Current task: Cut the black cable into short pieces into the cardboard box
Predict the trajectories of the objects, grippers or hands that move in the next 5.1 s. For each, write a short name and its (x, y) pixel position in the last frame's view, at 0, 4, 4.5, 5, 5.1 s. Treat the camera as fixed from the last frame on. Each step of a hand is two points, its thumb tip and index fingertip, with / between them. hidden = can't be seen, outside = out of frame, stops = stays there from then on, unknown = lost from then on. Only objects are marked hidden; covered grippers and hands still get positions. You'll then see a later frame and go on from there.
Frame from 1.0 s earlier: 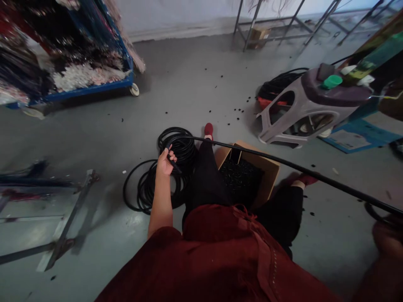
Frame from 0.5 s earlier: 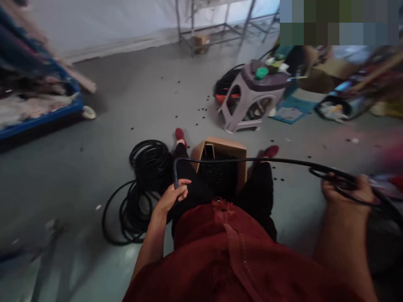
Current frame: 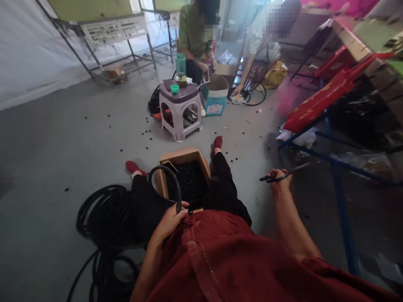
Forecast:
coiled black cable: (106, 258) (96, 264) (97, 263) (106, 255) (108, 249)
large black scissors: (285, 174) (205, 170) (214, 172) (210, 184) (207, 182)
left hand: (187, 210)/(189, 207) (193, 200)/(196, 195) (176, 201)/(177, 195) (156, 191)/(153, 182) (160, 193)/(159, 183)
right hand: (278, 163)/(282, 164) (193, 174)/(198, 167) (205, 175)/(208, 167) (204, 189)/(205, 181) (204, 191)/(203, 182)

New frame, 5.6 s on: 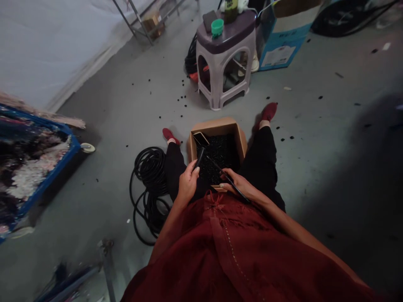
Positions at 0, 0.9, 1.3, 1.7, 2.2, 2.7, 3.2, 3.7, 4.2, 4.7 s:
large black scissors: (225, 174) (230, 180) (231, 179) (231, 180) (231, 179) (230, 179) (232, 179) (236, 176) (233, 178) (232, 180)
left hand: (198, 168)/(199, 161) (206, 174)/(209, 168) (208, 174)/(210, 169) (209, 175)/(211, 170) (212, 176)/(212, 171) (214, 175)/(215, 176) (212, 176)/(214, 177) (205, 171)/(207, 165) (206, 170)/(207, 164) (209, 173)/(211, 167)
right hand: (221, 185)/(220, 173) (222, 187)/(221, 174) (223, 187)/(221, 174) (224, 184)/(222, 174) (227, 184)/(225, 179) (227, 183)/(226, 181) (229, 184)/(228, 182) (233, 181)/(231, 178) (228, 186)/(228, 179) (225, 187)/(225, 180)

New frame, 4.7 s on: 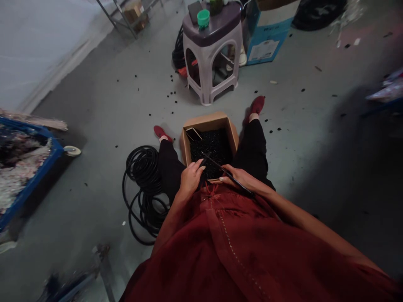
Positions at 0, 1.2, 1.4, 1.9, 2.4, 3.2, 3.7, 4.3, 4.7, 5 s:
left hand: (203, 167)/(205, 160) (206, 169)/(208, 162) (205, 172)/(210, 174) (205, 175)/(206, 179) (203, 174)/(203, 172) (202, 174)/(204, 175) (197, 169)/(198, 164) (194, 169)/(196, 164) (197, 169)/(201, 166) (198, 169)/(203, 168)
right hand: (220, 179)/(219, 172) (220, 175)/(221, 173) (222, 175)/(223, 173) (222, 176)/(222, 172) (223, 176)/(224, 172) (225, 176)/(229, 177) (223, 175)/(221, 172) (220, 178)/(218, 171) (215, 178)/(213, 170) (214, 178)/(212, 169)

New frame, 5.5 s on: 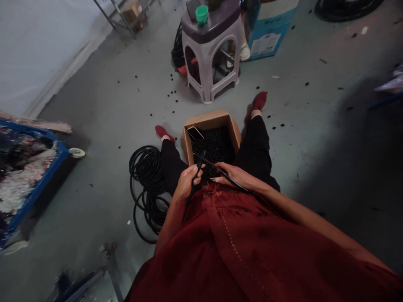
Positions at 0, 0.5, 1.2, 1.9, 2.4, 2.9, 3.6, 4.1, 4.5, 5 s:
large black scissors: (219, 169) (220, 169) (220, 168) (221, 169) (222, 170) (223, 170) (225, 172) (226, 172) (227, 173) (231, 170)
left hand: (199, 167)/(205, 166) (199, 167)/(206, 166) (200, 169)/(206, 168) (202, 170)/(208, 170) (204, 171)/(210, 172) (205, 170)/(210, 172) (207, 172)/(210, 168) (208, 173)/(211, 169) (208, 173)/(210, 169) (203, 171)/(204, 160)
right hand: (215, 179)/(213, 169) (215, 179)/(213, 169) (218, 179)/(215, 170) (218, 179)/(215, 170) (219, 177)/(219, 174) (219, 177)/(219, 173) (220, 178)/(222, 176) (221, 178)/(225, 177) (223, 179)/(226, 178) (226, 174)/(227, 173)

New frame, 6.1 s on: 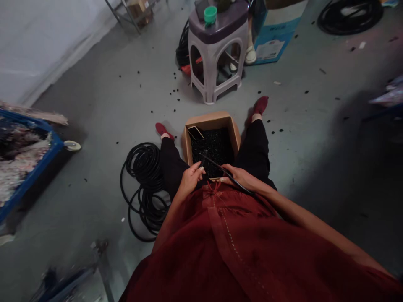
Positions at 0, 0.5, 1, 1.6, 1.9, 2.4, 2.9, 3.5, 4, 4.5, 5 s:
left hand: (203, 168)/(205, 163) (205, 169)/(207, 164) (204, 170)/(207, 164) (206, 172)/(209, 166) (207, 172)/(212, 169) (208, 172)/(212, 174) (209, 173)/(209, 169) (205, 172)/(207, 167) (200, 169)/(199, 162) (204, 169)/(205, 163) (205, 171)/(207, 162)
right hand: (219, 179)/(219, 171) (223, 181)/(218, 171) (222, 178)/(220, 170) (221, 179)/(220, 173) (222, 179)/(224, 177) (223, 179)/(224, 176) (222, 178)/(224, 174) (224, 178)/(227, 176) (225, 173)/(227, 173) (219, 178)/(220, 171) (219, 178)/(219, 171)

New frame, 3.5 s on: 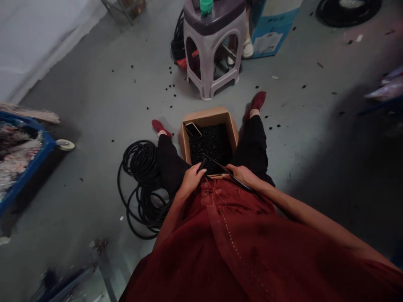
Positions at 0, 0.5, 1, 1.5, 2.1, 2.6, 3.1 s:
left hand: (204, 169)/(205, 164) (198, 166)/(197, 159) (202, 167)/(203, 160) (203, 169)/(205, 160) (205, 171)/(207, 163) (206, 172)/(210, 164) (206, 172)/(210, 164)
right hand: (223, 175)/(225, 173) (224, 170)/(225, 170) (218, 175)/(218, 169) (218, 176)/(217, 168) (219, 176)/(218, 170) (220, 177)/(223, 175) (220, 176)/(223, 175)

